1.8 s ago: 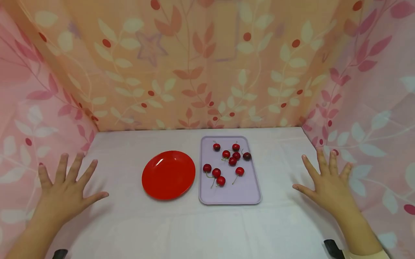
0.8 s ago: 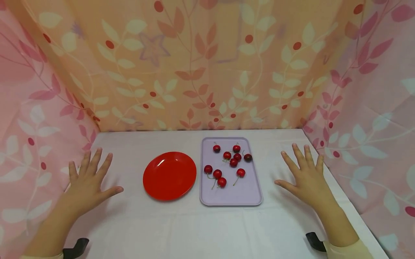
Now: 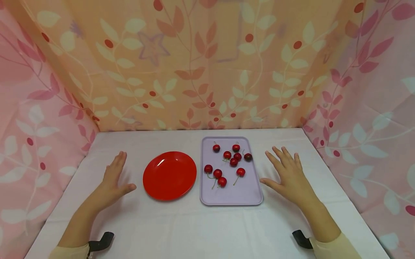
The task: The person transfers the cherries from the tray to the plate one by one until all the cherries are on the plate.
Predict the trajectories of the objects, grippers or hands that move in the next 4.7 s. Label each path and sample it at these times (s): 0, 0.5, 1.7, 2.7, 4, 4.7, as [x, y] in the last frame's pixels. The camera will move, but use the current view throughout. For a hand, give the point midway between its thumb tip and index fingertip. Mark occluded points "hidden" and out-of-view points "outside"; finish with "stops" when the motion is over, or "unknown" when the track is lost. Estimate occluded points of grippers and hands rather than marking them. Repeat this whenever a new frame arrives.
red cherry with stem: [222, 182] [222, 182] [222, 182] hidden [212, 165] [184, 160]
left hand: [129, 171] [136, 171] [145, 183] stops
right hand: [264, 168] [246, 171] [216, 179] [215, 190] [211, 162] [181, 156]

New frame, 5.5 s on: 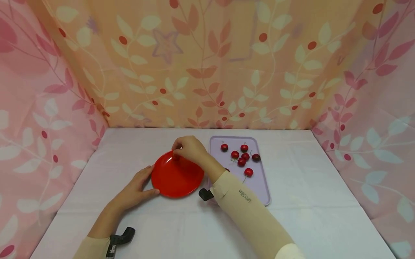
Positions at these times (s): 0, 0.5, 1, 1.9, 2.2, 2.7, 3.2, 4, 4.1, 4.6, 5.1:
red cherry with stem: [176, 158] [170, 164] stops
right hand: [172, 152] [175, 151] [185, 149] [207, 172] [213, 179] [217, 183] [218, 187] [219, 186] [221, 183] [231, 172] [231, 169]

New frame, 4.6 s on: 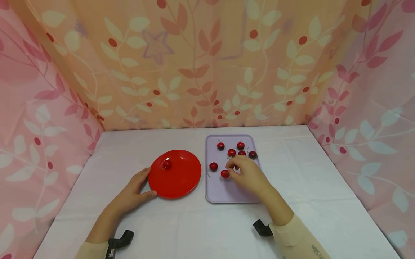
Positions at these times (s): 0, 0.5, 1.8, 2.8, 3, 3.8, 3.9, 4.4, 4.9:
red cherry with stem: [225, 173] [222, 171] [184, 155] [173, 161] [173, 162] [179, 160] stops
right hand: [227, 171] [227, 167] [186, 148] [179, 153] [179, 154] [191, 153] [194, 154] [217, 161] [234, 177]

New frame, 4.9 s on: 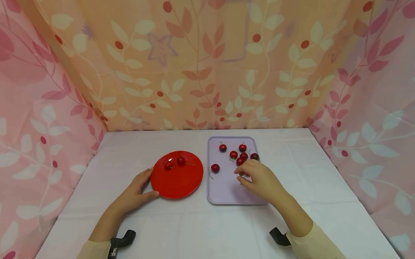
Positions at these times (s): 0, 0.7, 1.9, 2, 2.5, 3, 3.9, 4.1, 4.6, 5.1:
red cherry with stem: [248, 171] [248, 171] [240, 175] [240, 176] [243, 177] [242, 176] [224, 165] [218, 162] [199, 160] [182, 167]
right hand: [236, 178] [242, 181] [245, 181] [246, 180] [247, 176] [245, 173] [225, 162] [219, 158] [199, 155] [179, 163]

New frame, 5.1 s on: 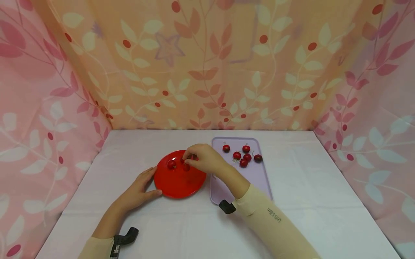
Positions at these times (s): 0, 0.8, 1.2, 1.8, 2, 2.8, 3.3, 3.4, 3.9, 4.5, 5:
red cherry with stem: [186, 167] [172, 178] [171, 179] [167, 179] stops
right hand: [183, 162] [168, 172] [164, 173] [177, 169] [188, 169] [222, 166] [231, 160] [232, 160] [232, 161] [233, 164] [234, 165]

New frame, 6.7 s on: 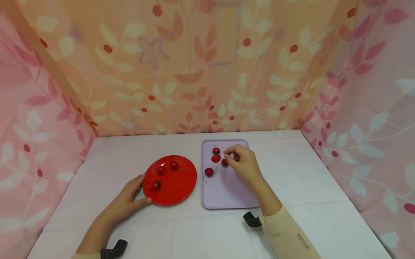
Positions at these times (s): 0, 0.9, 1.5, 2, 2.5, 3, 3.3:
red cherry with stem: [216, 158] [188, 164] [171, 172] [168, 177] [165, 180] stops
right hand: [224, 155] [195, 158] [176, 165] [170, 171] [171, 174] [180, 171] [189, 172]

